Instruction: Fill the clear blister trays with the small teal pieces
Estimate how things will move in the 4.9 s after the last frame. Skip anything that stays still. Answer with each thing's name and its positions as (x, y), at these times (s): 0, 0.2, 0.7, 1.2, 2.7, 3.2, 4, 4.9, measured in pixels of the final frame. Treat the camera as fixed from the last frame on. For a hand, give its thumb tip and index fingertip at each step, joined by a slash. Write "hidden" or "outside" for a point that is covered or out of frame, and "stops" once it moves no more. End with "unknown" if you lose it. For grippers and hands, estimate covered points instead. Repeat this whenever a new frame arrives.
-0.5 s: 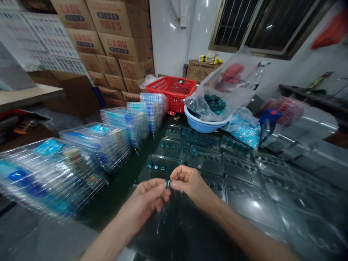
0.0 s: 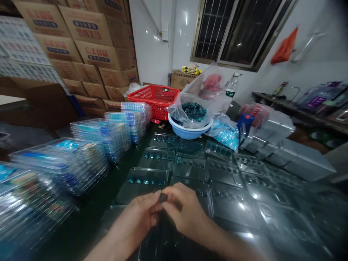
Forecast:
small teal piece: (163, 197) (182, 171) (184, 161) (182, 158) (187, 154) hidden hidden hidden
left hand: (162, 193)/(168, 198) (166, 181)/(170, 183) (177, 161)/(178, 158) (181, 161)/(180, 158) (184, 156)/(188, 153) (179, 161)/(180, 158) (179, 163)/(183, 156) (174, 170)/(179, 170)
right hand: (167, 204)/(163, 201) (184, 176)/(181, 171) (187, 161)/(185, 160) (187, 160)/(185, 161) (189, 156)/(187, 157) (186, 161)/(185, 163) (182, 162)/(181, 166) (180, 167)/(179, 168)

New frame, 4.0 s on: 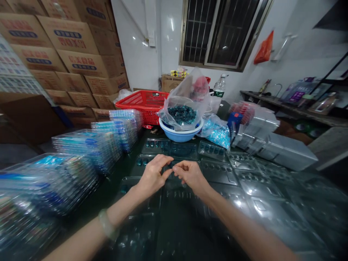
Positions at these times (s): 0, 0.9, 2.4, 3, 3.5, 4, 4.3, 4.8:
small teal piece: hidden hidden (146, 180) (152, 193) (154, 193) (157, 197) (162, 193) (164, 194)
left hand: (171, 168)/(174, 161) (166, 177)/(171, 175) (146, 185)/(150, 177) (150, 196)/(158, 189) (158, 198)/(159, 188) (158, 201)/(166, 191) (162, 198)/(169, 190) (168, 199)/(169, 191)
right hand: (174, 167)/(174, 171) (171, 172)/(171, 174) (151, 180)/(149, 177) (159, 195)/(150, 194) (163, 194)/(157, 192) (166, 198)/(161, 201) (168, 197)/(162, 202) (170, 202)/(165, 210)

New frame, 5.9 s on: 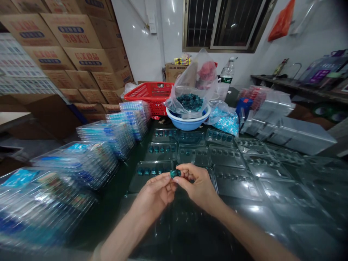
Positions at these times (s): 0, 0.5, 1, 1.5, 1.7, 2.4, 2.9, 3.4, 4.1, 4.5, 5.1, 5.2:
small teal piece: (175, 173) (175, 180) (177, 177) (180, 178) (179, 179) (180, 178) (196, 148) hidden hidden hidden hidden hidden
left hand: (173, 177)/(175, 178) (174, 176)/(177, 183) (177, 179)/(180, 181) (180, 186)/(181, 180) (181, 186)/(182, 184) (178, 176)/(180, 177) (164, 169)/(166, 168) (143, 176)/(144, 173) (144, 177)/(145, 175) (168, 151)/(170, 150) (183, 152)/(183, 149) (184, 153)/(183, 149)
right hand: (176, 179)/(175, 171) (177, 185)/(172, 180) (182, 182)/(176, 176) (184, 179)/(181, 178) (183, 181)/(181, 181) (181, 183)/(177, 182) (194, 150)/(193, 149) (182, 149)/(182, 149) (181, 153)/(182, 153) (185, 152)/(180, 147) (184, 149)/(184, 151) (184, 149)/(185, 151)

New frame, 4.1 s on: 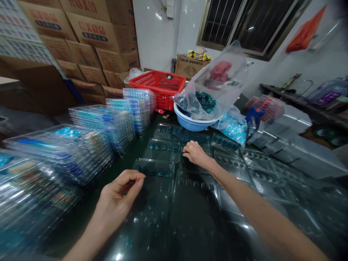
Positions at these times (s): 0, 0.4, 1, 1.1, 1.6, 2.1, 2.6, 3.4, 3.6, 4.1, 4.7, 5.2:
small teal piece: hidden hidden hidden hidden hidden hidden hidden hidden hidden hidden (163, 223) (180, 221)
left hand: (144, 182)/(145, 178) (173, 152)/(175, 151) (187, 155)/(186, 150) (187, 155)/(186, 150) (187, 155)/(186, 150) (188, 150)/(186, 146) (192, 154)/(191, 150) (191, 154)/(189, 149) (191, 149)/(188, 141) (129, 223)/(135, 209) (147, 226)/(152, 221) (175, 219)/(175, 236)
right hand: (184, 155)/(185, 155) (189, 155)/(185, 149) (188, 151)/(188, 153) (189, 151)/(188, 153) (193, 151)/(192, 153) (220, 157)/(213, 152) (248, 175)/(239, 171) (205, 254)/(206, 241) (210, 232)/(207, 226) (188, 230)/(184, 232) (161, 231)/(165, 228) (181, 235)/(172, 217)

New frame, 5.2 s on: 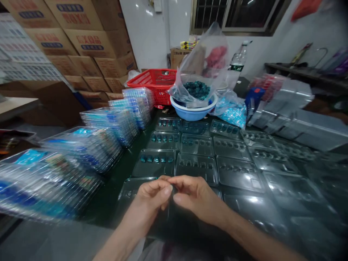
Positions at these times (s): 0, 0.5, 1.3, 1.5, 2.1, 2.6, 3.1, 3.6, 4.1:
small teal piece: (175, 188) (194, 174) (196, 140) hidden hidden hidden hidden hidden hidden
small teal piece: hidden hidden hidden hidden (154, 181) (162, 173) (184, 171) (194, 173) (201, 167)
left hand: (171, 187)/(171, 198) (192, 170)/(190, 182) (144, 149)/(145, 147) (148, 173)/(150, 166) (153, 184)/(157, 181) (161, 176)/(160, 170) (182, 172)/(181, 175) (194, 169)/(192, 172) (201, 161)/(198, 163)
right hand: (175, 197)/(167, 184) (195, 182)/(195, 178) (196, 140)/(197, 140) (197, 142)/(198, 143) (179, 161)/(176, 157) (166, 178)/(162, 176) (184, 179)/(191, 178) (197, 178)/(202, 173) (201, 174)/(198, 166)

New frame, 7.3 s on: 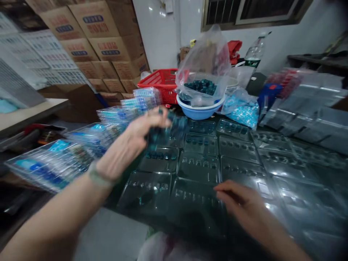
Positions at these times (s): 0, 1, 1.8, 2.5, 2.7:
small teal piece: hidden hidden (170, 171) (178, 170) (182, 171)
right hand: (221, 193)/(216, 193) (168, 182)/(169, 183) (174, 171)/(174, 170) (182, 175)/(179, 169) (181, 177)/(181, 171)

